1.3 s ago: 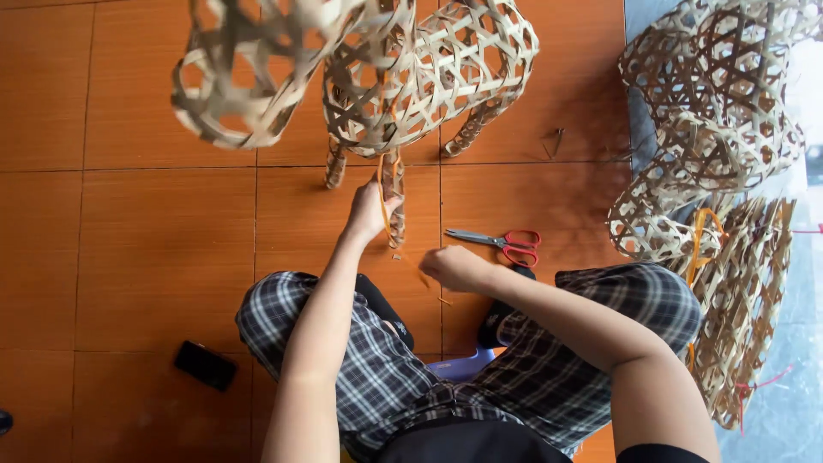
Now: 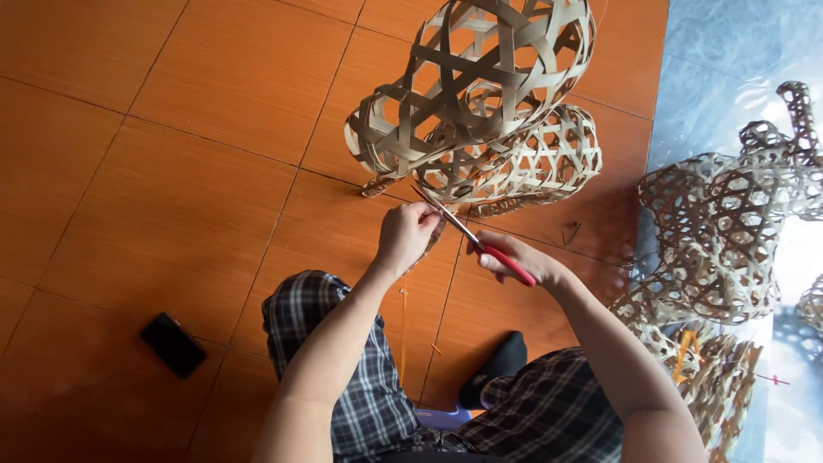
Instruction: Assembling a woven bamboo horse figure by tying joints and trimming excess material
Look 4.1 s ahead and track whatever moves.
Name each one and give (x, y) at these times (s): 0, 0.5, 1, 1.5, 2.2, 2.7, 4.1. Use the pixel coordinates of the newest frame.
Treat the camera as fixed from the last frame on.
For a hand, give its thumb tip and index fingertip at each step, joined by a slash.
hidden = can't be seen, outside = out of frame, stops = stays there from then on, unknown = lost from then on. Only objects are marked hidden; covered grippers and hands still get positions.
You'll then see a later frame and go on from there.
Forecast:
woven bamboo horse figure: (495, 135) (463, 137) (460, 139) (482, 187) (488, 171) (476, 199) (503, 253)
red-handled scissors: (478, 243) (519, 277) (558, 331) (608, 402) stops
orange tying strip: (404, 328) (444, 379) (444, 379) (444, 379) (444, 379) (444, 379) hidden
left hand: (440, 215)/(441, 223) (439, 255)/(418, 240) (459, 200)/(431, 169) (410, 184)/(394, 164) (446, 241)/(424, 225) (457, 321)/(424, 284) (426, 334)/(428, 272)
right hand: (477, 257)/(473, 255) (510, 298)/(514, 291) (526, 316)/(543, 300) (555, 311)/(555, 290) (506, 237)/(513, 236) (486, 300)/(508, 275) (476, 392)/(502, 343)

